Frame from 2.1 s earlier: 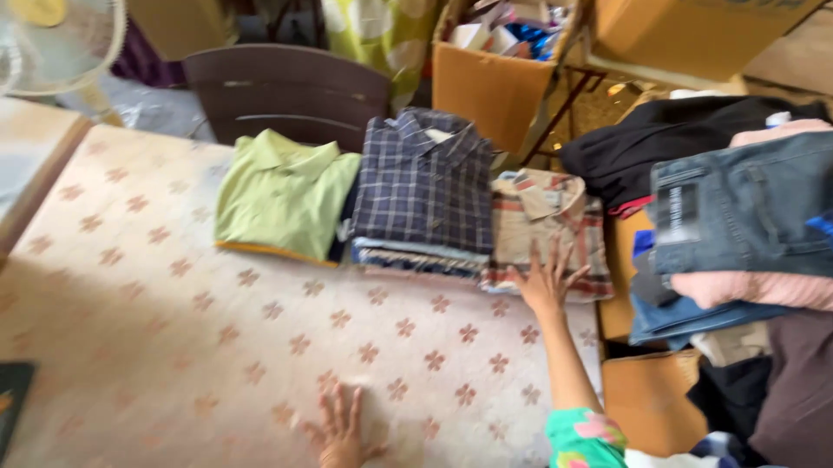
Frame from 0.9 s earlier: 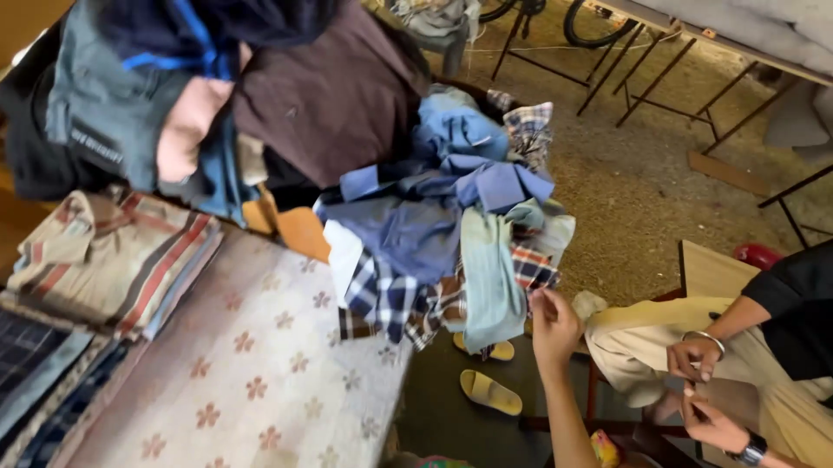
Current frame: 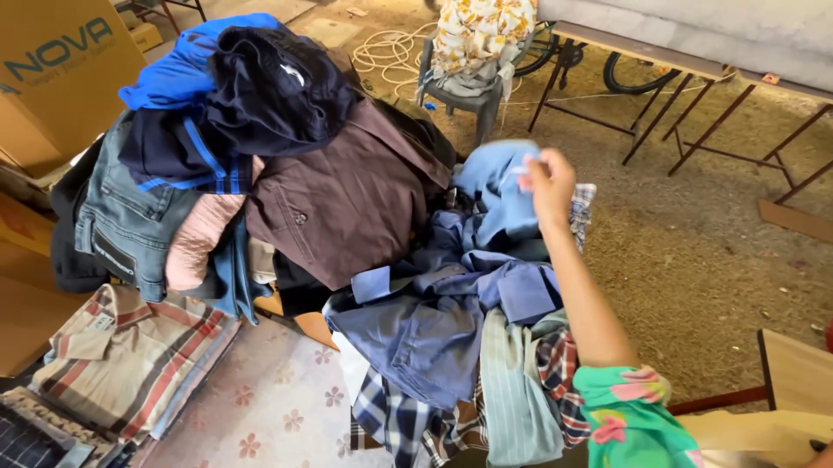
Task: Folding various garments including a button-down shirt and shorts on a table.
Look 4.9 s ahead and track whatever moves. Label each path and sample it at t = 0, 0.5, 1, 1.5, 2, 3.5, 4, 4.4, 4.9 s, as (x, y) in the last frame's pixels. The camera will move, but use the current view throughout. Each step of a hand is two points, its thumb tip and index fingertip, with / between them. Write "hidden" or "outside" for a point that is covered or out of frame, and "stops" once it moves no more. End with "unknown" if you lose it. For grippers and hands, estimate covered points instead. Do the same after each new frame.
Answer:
light blue shorts: (500, 189) (347, 312) outside outside outside outside outside outside outside
right hand: (527, 161)/(529, 168) (358, 457)/(328, 440) outside/(306, 463) outside outside outside outside outside outside

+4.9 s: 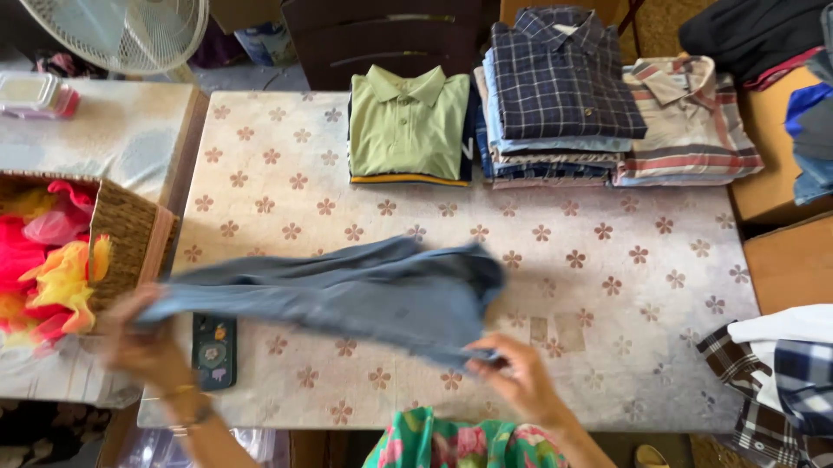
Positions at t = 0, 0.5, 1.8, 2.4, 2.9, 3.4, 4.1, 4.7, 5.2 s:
light blue shorts: (371, 296) (461, 280) (492, 284) (495, 314) (494, 298) (511, 253) (511, 253) (514, 263) (532, 318)
left hand: (173, 297)/(164, 290) (506, 201)/(504, 160) (384, 348)/(354, 331) (396, 382)/(377, 349) (410, 361)/(384, 336) (376, 286)/(356, 260) (393, 203)/(383, 186) (412, 358)/(381, 337) (405, 400)/(400, 367)
right hand: (479, 358)/(476, 347) (580, 353)/(581, 352) (592, 384)/(595, 380) (585, 420)/(583, 410) (573, 352)/(578, 350) (624, 312)/(623, 310) (633, 230)/(660, 221) (624, 360)/(632, 359) (673, 423)/(673, 407)

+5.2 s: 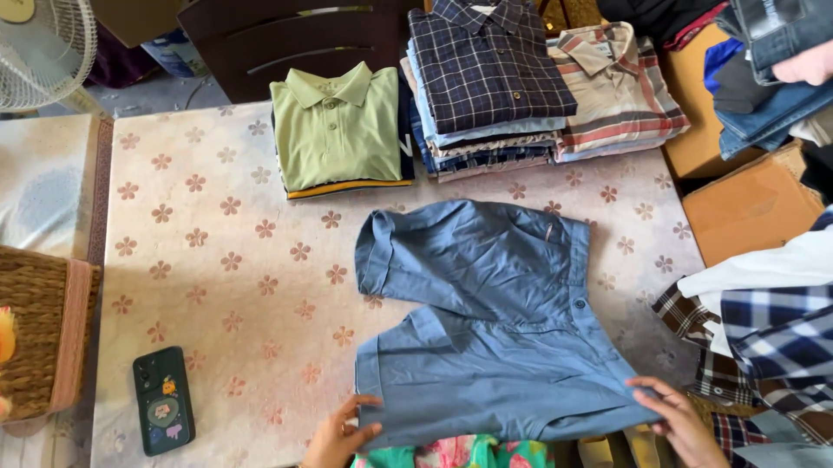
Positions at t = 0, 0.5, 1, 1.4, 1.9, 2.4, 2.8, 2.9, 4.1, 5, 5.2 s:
light blue shorts: (484, 325) (490, 282) (500, 243) (491, 216) (503, 150) (468, 252) (461, 235) (446, 273) (442, 285) stops
left hand: (376, 426)/(367, 391) (386, 294)/(386, 277) (394, 240)/(397, 233) (385, 199)/(375, 186) (336, 233)/(326, 217) (299, 258)/(289, 239) (309, 304)/(317, 285) (329, 340)/(336, 326) (353, 345)/(344, 349) (364, 339)/(351, 342) (344, 341)/(340, 346)
right hand: (637, 392)/(635, 375) (627, 330)/(627, 316) (611, 275)/(614, 275) (572, 227)/(585, 221) (616, 238)/(615, 222) (595, 242)/(599, 232) (596, 279)/(594, 263) (567, 318)/(562, 305) (565, 312)/(571, 316) (565, 312)/(565, 311) (563, 308)/(565, 312)

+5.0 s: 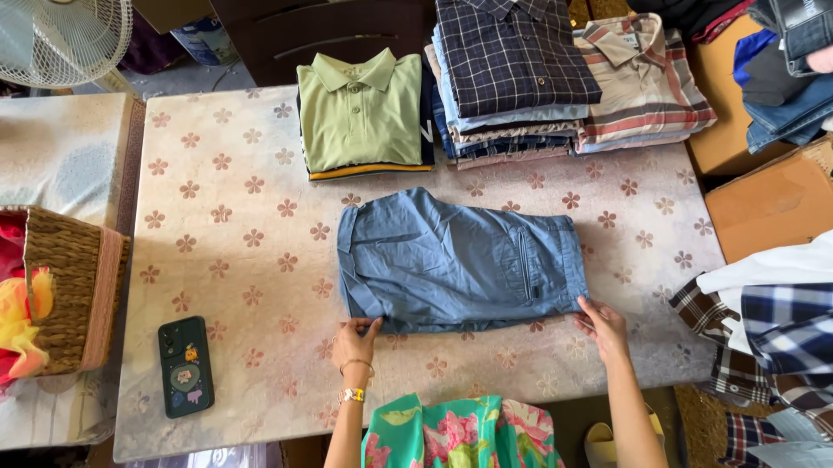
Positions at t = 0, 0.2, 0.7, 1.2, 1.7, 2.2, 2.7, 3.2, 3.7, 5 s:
light blue shorts: (458, 265) (455, 265) (457, 265) (454, 265) (457, 277) (447, 280) (455, 300) (456, 249) (443, 285) (452, 285)
left hand: (376, 321)/(363, 324) (356, 323)/(352, 328) (367, 316)/(360, 322) (361, 319)/(337, 319) (363, 340)/(339, 337) (358, 341)/(339, 339) (318, 321)/(293, 308) (307, 295)/(284, 289) (382, 329)/(359, 305) (381, 266)/(370, 242)
right hand: (579, 302)/(579, 301) (577, 298)/(579, 302) (576, 299)/(576, 301) (570, 298)/(573, 306) (580, 316)/(589, 309) (570, 305)/(578, 292) (612, 275)/(624, 261) (607, 256)/(609, 246) (530, 292)/(549, 270) (414, 224)/(430, 194)

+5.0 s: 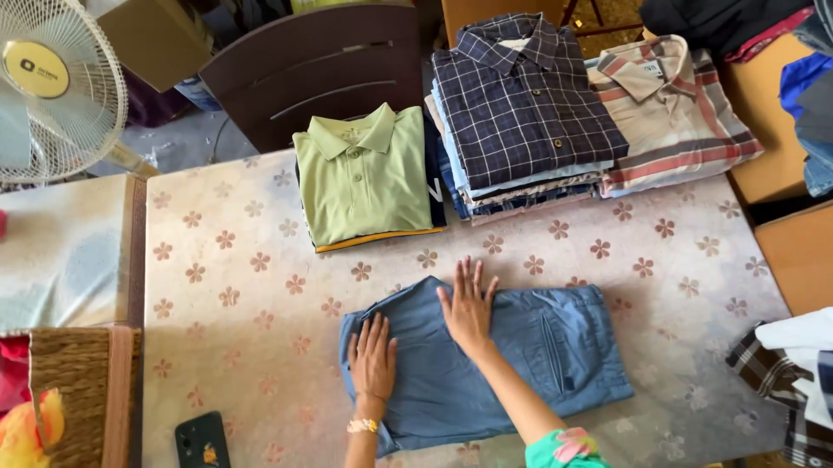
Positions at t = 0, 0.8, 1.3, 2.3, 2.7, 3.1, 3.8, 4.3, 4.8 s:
light blue shorts: (479, 364) (488, 365) (495, 363) (501, 363) (532, 368) (548, 360) (538, 346) (531, 338) (537, 344)
left hand: (400, 344)/(386, 317) (360, 336)/(360, 307) (369, 386)/(381, 360) (381, 372)/(348, 347) (441, 348)/(413, 322) (511, 302)/(505, 281) (546, 380)/(529, 336) (553, 400)/(537, 353) (519, 331)/(505, 299)
right hand: (431, 296)/(445, 262) (436, 290)/(426, 286) (436, 341)/(433, 329) (421, 357)/(428, 318) (448, 375)/(437, 335) (543, 319)/(536, 306) (573, 315)/(579, 295) (596, 368)/(612, 337) (536, 323)/(559, 290)

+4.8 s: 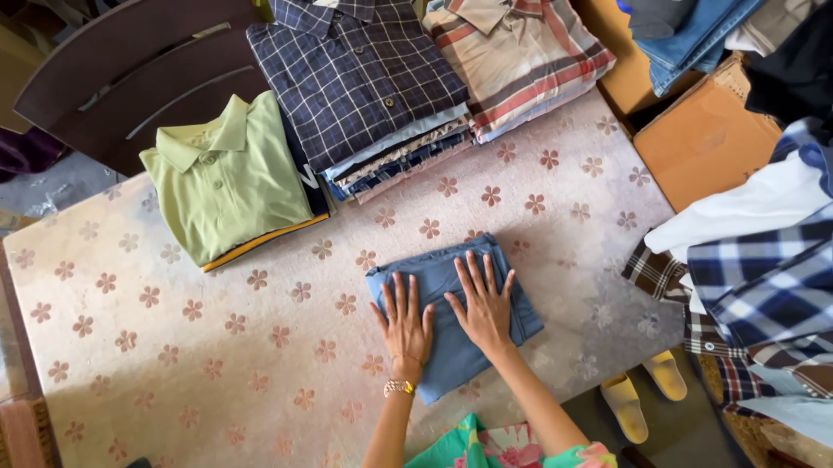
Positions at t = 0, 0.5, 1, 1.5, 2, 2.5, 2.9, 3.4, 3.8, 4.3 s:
light blue shorts: (452, 315) (452, 315) (452, 315) (448, 322) (469, 338) (418, 341) (418, 334) stops
left hand: (432, 308)/(413, 279) (436, 304)/(412, 275) (479, 357)/(450, 321) (496, 378)/(467, 329) (446, 337)/(443, 317) (379, 334)/(373, 330) (400, 331)/(376, 314) (408, 332)/(384, 300) (364, 328)/(347, 319) (364, 324)/(368, 320)
right hand: (445, 297)/(459, 259) (446, 299)/(462, 258) (456, 305)/(467, 266) (493, 312)/(510, 294) (515, 308)/(491, 289) (451, 325)/(473, 302) (416, 316)/(428, 282) (414, 310)/(419, 272) (433, 308)/(459, 275) (430, 323)/(440, 302)

